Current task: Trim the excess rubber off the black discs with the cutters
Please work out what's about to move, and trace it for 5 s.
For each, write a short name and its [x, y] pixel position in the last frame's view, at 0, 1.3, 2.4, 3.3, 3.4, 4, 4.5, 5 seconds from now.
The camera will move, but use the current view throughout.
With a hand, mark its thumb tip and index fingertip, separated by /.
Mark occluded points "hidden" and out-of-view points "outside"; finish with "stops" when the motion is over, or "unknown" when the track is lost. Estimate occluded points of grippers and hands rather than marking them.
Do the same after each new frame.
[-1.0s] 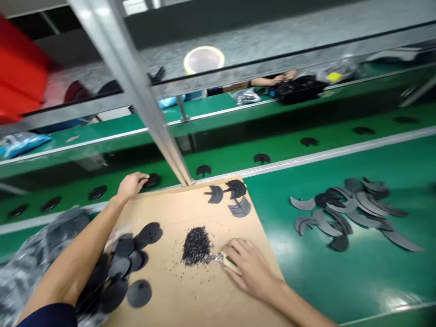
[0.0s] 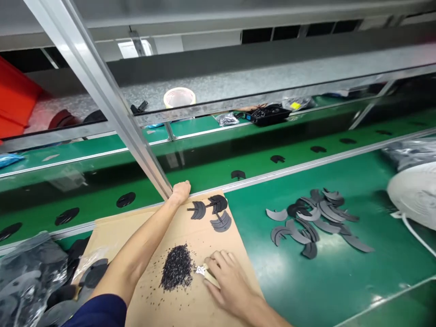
cream-handled cutters: [208, 275] [182, 258] [182, 258] [182, 258] [182, 258] [182, 258] [204, 258] [163, 294]
black layered disc piece: hidden [196, 262] [178, 275] [177, 294] [177, 296] [178, 304] [165, 286] [171, 295]
small black round disc: hidden [134, 239] [153, 281] hidden hidden hidden hidden hidden
right hand: [207, 277]/[204, 267] [158, 275]/[168, 272] [142, 286]/[157, 280] [156, 293]/[146, 294] [156, 295]/[145, 296] [156, 301]/[138, 298] [204, 265]/[202, 248] [164, 301]/[158, 282]

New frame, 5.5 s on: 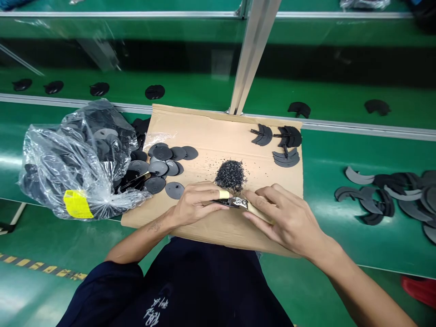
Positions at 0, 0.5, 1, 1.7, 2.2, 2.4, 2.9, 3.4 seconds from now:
cream-handled cutters: [252, 208] [251, 209] [253, 204] [245, 207] [251, 203] [249, 204] [250, 206] [259, 199]
black layered disc piece: [228, 203] [227, 204] [226, 199] [228, 192] [226, 201] [226, 204] [230, 207] [221, 188]
left hand: [230, 205]/[234, 198] [228, 206]/[231, 200] [231, 206]/[233, 196] [227, 193]/[231, 188] [222, 198]/[232, 195] [222, 200]/[232, 196] [221, 199]/[237, 196] [218, 192]/[228, 185]
right hand: [246, 208]/[241, 193] [244, 208]/[241, 193] [252, 204]/[245, 193] [246, 199]/[236, 195] [251, 197]/[242, 189] [252, 196]/[241, 189] [260, 194]/[247, 193] [251, 196]/[245, 186]

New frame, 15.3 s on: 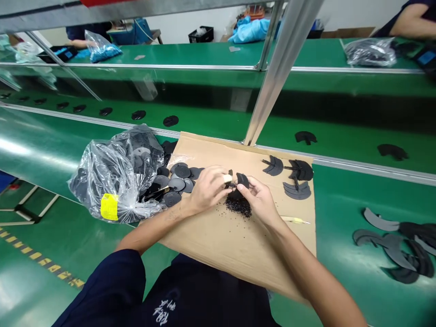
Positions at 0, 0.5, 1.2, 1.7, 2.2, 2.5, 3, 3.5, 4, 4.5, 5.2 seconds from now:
black layered disc piece: [240, 181] [243, 188] [247, 191] [251, 194] [247, 197] [244, 200] [240, 199] [240, 201] [238, 203] [244, 207] [238, 204]
small black round disc: [207, 174] [207, 174] [242, 184] [236, 185] [238, 192] [237, 196] hidden hidden hidden hidden hidden
left hand: [231, 189]/[230, 178] [229, 191]/[228, 183] [233, 182]/[242, 180] [238, 180]/[233, 186] [242, 185]/[241, 189] [242, 188]/[242, 190] [243, 190]/[243, 188] [244, 195]/[244, 191] [246, 204]/[249, 196] stops
right hand: [236, 183]/[232, 180] [240, 190]/[243, 194] [258, 195]/[248, 189] [258, 198]/[247, 194] [253, 202]/[244, 197] [254, 193]/[252, 184] [248, 195]/[247, 195] [247, 197]/[246, 200] [247, 202]/[242, 199] [246, 203]/[241, 200] [244, 202]/[239, 202]

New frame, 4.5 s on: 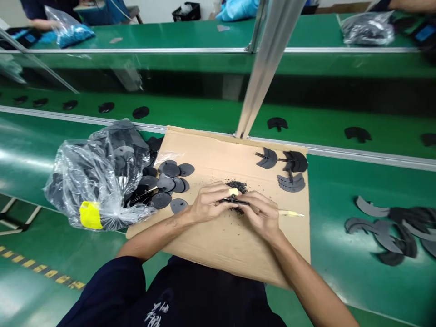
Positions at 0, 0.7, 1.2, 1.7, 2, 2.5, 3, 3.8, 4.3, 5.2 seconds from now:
cream-handled cutters: [287, 213] [287, 213] [270, 215] [252, 205] [252, 205] [252, 205] [260, 205] [251, 210] [249, 211] [258, 205]
black layered disc piece: [234, 201] [228, 198] [220, 189] [226, 200] [226, 201] [226, 202] [226, 198] [224, 204] [224, 208] [222, 197]
left hand: [235, 202]/[237, 195] [235, 203]/[237, 194] [230, 192]/[229, 184] [234, 205]/[237, 196] [234, 205]/[237, 197] [234, 207]/[235, 199] [230, 199]/[231, 194] [223, 202]/[229, 198] [227, 209]/[231, 202] [223, 200]/[222, 197]
right hand: [235, 198]/[229, 196] [232, 198]/[227, 198] [269, 218]/[272, 201] [246, 209]/[244, 191] [247, 210]/[244, 191] [248, 208]/[244, 195] [251, 206]/[250, 193] [250, 206]/[243, 196] [247, 205]/[240, 196] [254, 205]/[249, 196]

